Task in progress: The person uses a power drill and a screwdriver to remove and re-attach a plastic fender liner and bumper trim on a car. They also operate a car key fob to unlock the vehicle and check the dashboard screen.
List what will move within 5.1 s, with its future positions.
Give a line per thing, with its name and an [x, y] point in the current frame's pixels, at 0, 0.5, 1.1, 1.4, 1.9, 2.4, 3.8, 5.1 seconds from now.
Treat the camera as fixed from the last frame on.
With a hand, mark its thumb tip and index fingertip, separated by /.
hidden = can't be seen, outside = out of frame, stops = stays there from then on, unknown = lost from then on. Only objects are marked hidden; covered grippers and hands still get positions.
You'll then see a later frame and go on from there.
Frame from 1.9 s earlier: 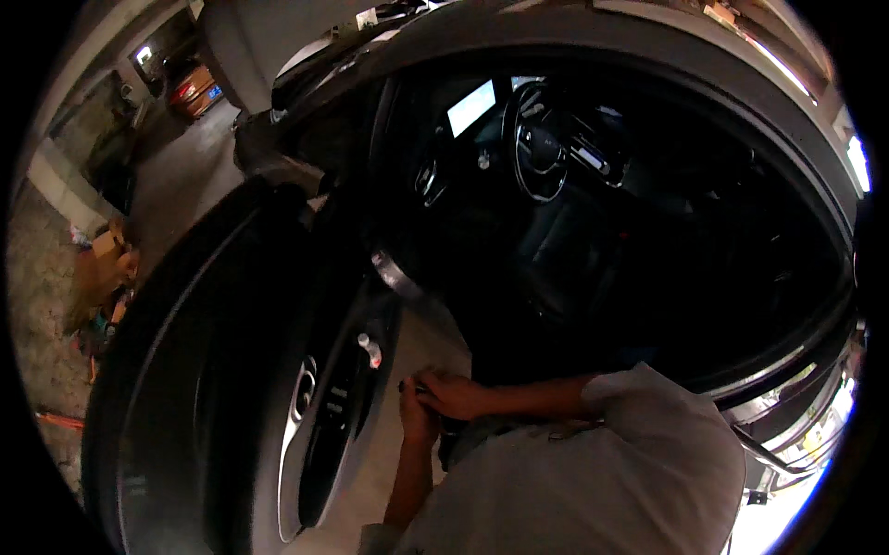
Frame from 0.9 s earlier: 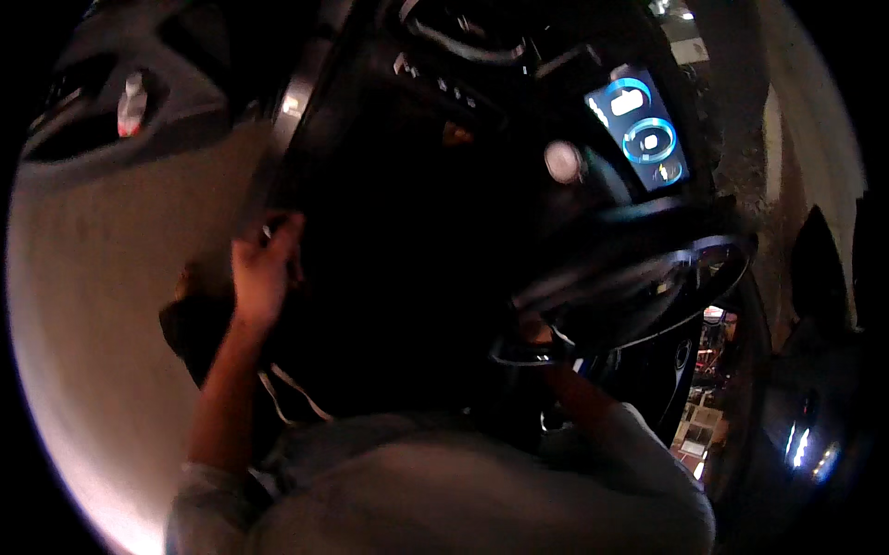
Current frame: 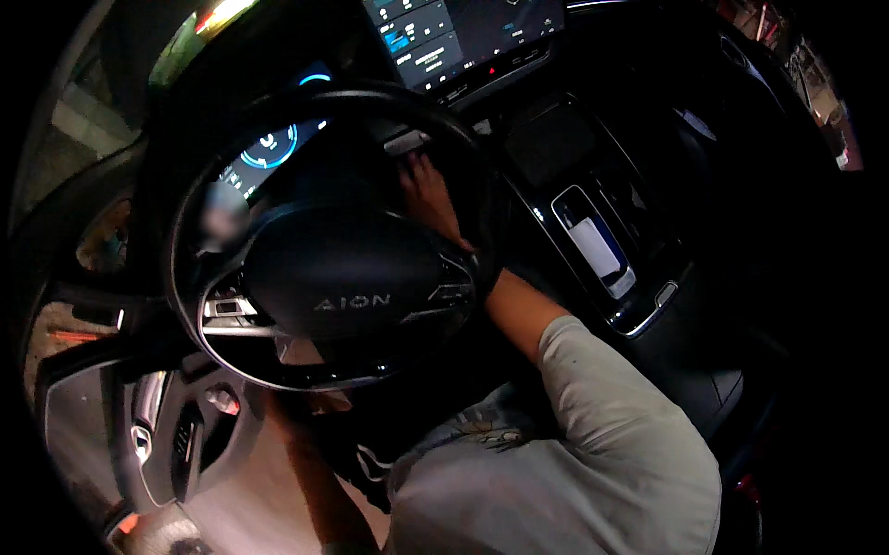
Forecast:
black car key fob: [312, 412] [323, 430] [319, 427] [318, 431] [328, 425] [334, 426] [324, 397] [314, 420]
black steering wheel: [340, 257] [340, 257] [340, 257] [331, 260] [339, 254] [347, 251] [380, 231] [367, 240]
left hand: [266, 393]/[286, 372] [305, 410]/[318, 403] [310, 414]/[317, 408] [304, 421]/[308, 414] [312, 414]/[319, 406] [316, 414]/[325, 412] [313, 383]/[321, 377] [297, 411]/[305, 413]
right hand: [394, 192]/[397, 160] [395, 194]/[401, 146] [494, 178]/[471, 175] [508, 166]/[474, 196] [471, 145]/[484, 113] [457, 178]/[457, 125] [181, 365]/[177, 321] [429, 375]/[397, 356]

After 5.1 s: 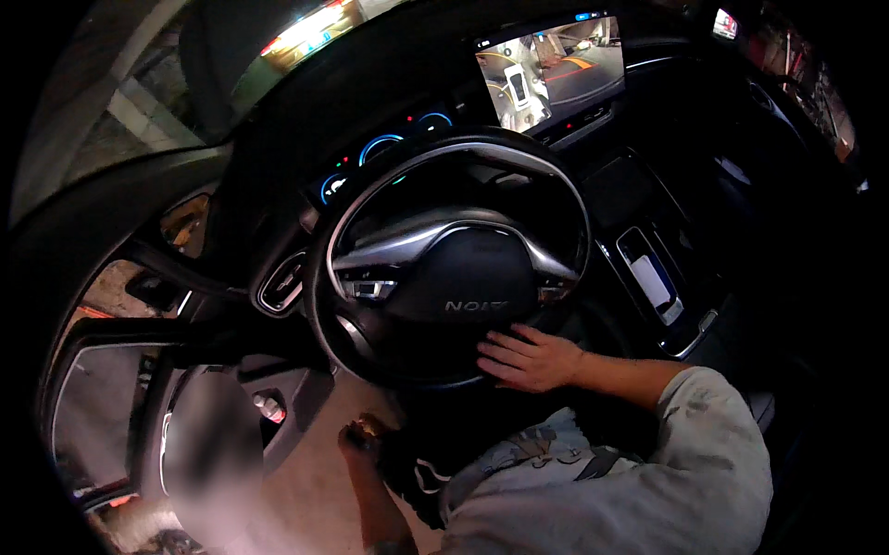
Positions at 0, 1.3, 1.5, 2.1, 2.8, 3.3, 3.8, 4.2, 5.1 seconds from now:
black car key fob: [360, 438] [384, 446] [387, 454] [388, 448] [396, 441] [388, 437] hidden hidden [238, 551]
dark grey car door: [169, 416] [169, 416] [169, 416] [169, 416] [169, 416] [169, 416] [169, 416] [106, 488] [131, 438]
black steering wheel: [456, 266] [461, 264] [455, 265] [458, 262] [551, 189] stops
left hand: [343, 428]/[352, 431] [372, 433]/[381, 434] [387, 440]/[389, 442] [389, 437]/[387, 435] [373, 430]/[383, 430] [378, 436]/[385, 432] [396, 463]/[399, 460] outside [226, 540]/[231, 545]
right hand: [503, 390]/[479, 369] [552, 202]/[565, 174] [579, 189]/[579, 171] [554, 223]/[564, 187] [613, 165]/[610, 159] [362, 318]/[338, 304] [338, 425]/[315, 408] [206, 509]/[194, 505] [146, 487]/[134, 478]

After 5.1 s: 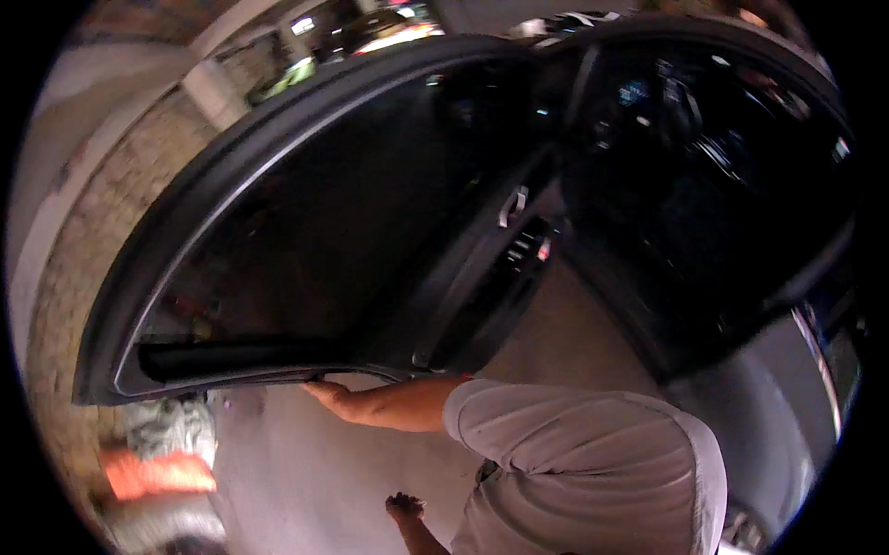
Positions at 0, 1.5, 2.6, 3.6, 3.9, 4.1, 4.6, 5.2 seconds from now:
black car key fob: [408, 505] [424, 328] hidden hidden hidden hidden hidden hidden
dark grey car door: [396, 257] [600, 226] [600, 226] hidden hidden hidden hidden hidden
left hand: [386, 495]/[398, 498] [424, 315]/[432, 320] [342, 211]/[345, 214] [350, 171]/[352, 177] [346, 165]/[349, 171] [346, 154]/[346, 160] [359, 122]/[359, 127] [399, 95]/[398, 96]
right hand: [324, 387]/[307, 370] [422, 337]/[428, 322] [516, 50]/[523, 49] [551, 66]/[560, 70] [473, 151]/[472, 161] [379, 209]/[383, 216] [396, 128]/[401, 131] [440, 100]/[444, 105]

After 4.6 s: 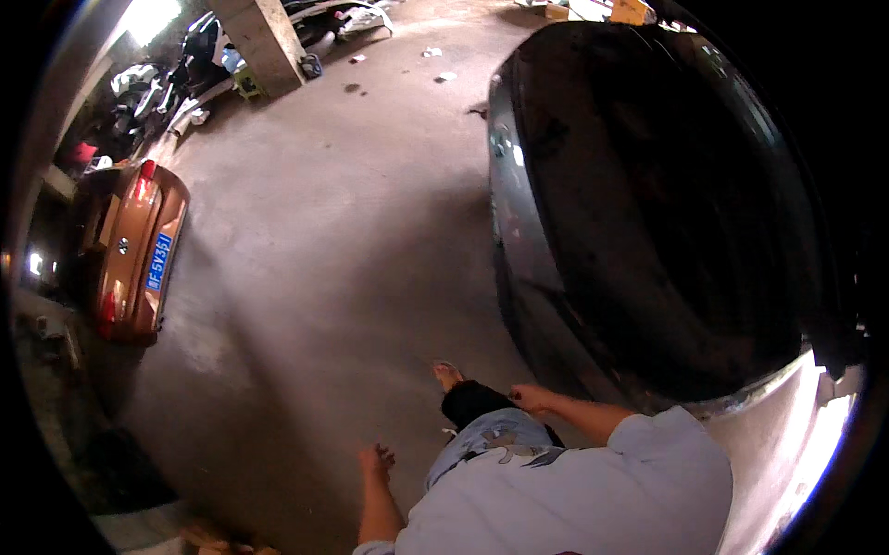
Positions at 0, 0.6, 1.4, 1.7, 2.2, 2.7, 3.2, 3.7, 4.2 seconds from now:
left hand: [373, 442]/[377, 444] [317, 306]/[319, 310] [319, 118]/[316, 126] [341, 91]/[337, 99] [443, 19]/[442, 22] [477, 22]/[474, 23] [542, 57]/[540, 59] [554, 94]/[555, 97] [553, 97]/[551, 101]
right hand: [511, 404]/[511, 397] [476, 278]/[487, 280] [439, 113]/[444, 117] [465, 63]/[468, 67] [416, 106]/[413, 105] [511, 42]/[513, 47] [497, 72]/[496, 75] [493, 113]/[484, 125] [494, 114]/[484, 122]

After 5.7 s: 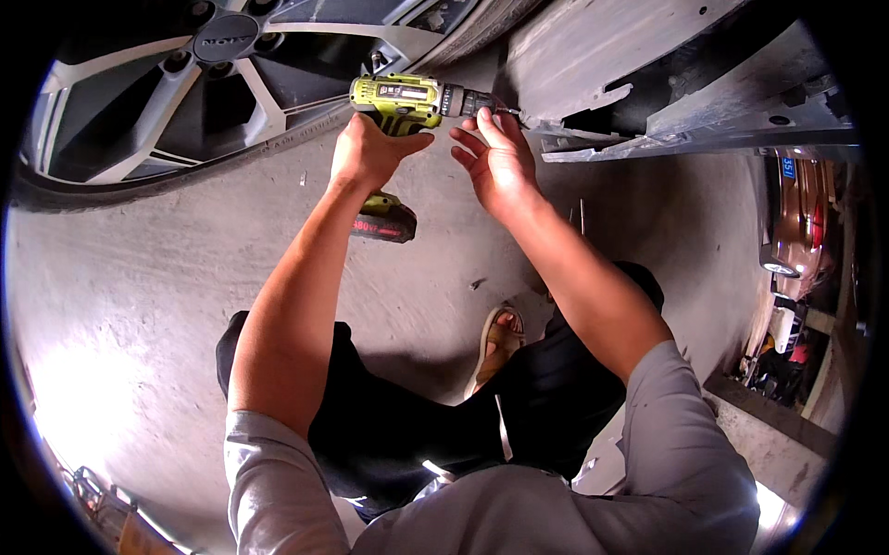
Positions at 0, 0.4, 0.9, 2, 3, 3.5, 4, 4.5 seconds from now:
green cordless power drill: [394, 118] [390, 119] [389, 116] [398, 99] [401, 94] [395, 98] stops
left hand: [431, 143]/[400, 135] [430, 143]/[394, 138] [431, 141]/[388, 134] [411, 120]/[382, 115] [426, 117]/[385, 110] [422, 124]/[384, 116] [418, 116]/[386, 113] [429, 120]/[391, 110]
right hand: [482, 109]/[482, 109] [481, 111]/[482, 106] [484, 109]/[483, 107] [501, 149]/[509, 125] [499, 147]/[512, 125] [493, 149]/[510, 132] [496, 162]/[522, 128] [469, 169]/[493, 130]

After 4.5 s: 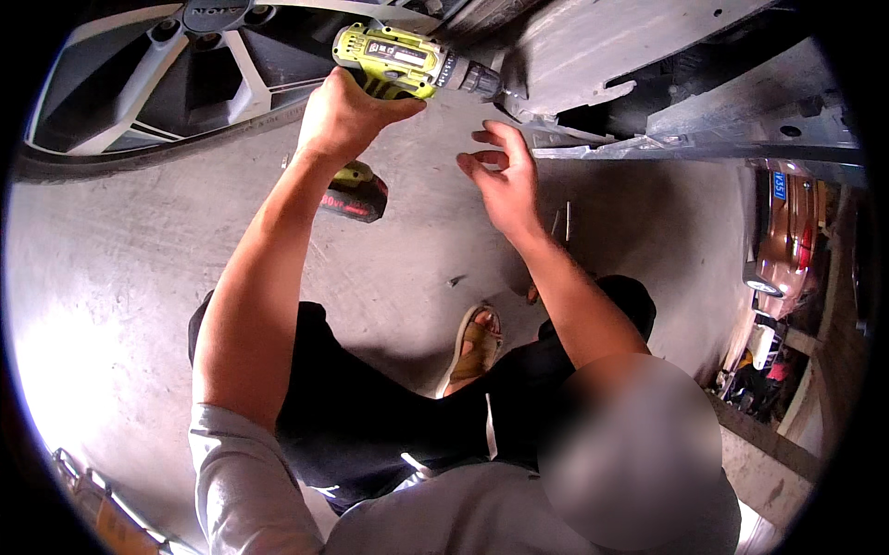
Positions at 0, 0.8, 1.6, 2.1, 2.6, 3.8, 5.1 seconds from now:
green cordless power drill: [385, 76] [393, 110] [390, 82] [391, 82] [391, 85] [404, 84] [397, 101]
left hand: [419, 108]/[382, 96] [407, 134]/[390, 125] [423, 117]/[405, 86] [422, 111]/[402, 84] [421, 117]/[393, 83] [424, 117]/[367, 79] [418, 127]/[371, 110]
right hand: [457, 161]/[484, 124] [473, 117]/[457, 105] [483, 87]/[470, 85] [485, 88]/[468, 84] [479, 88]/[471, 84] [464, 130]/[576, 118] [489, 145]/[511, 112]

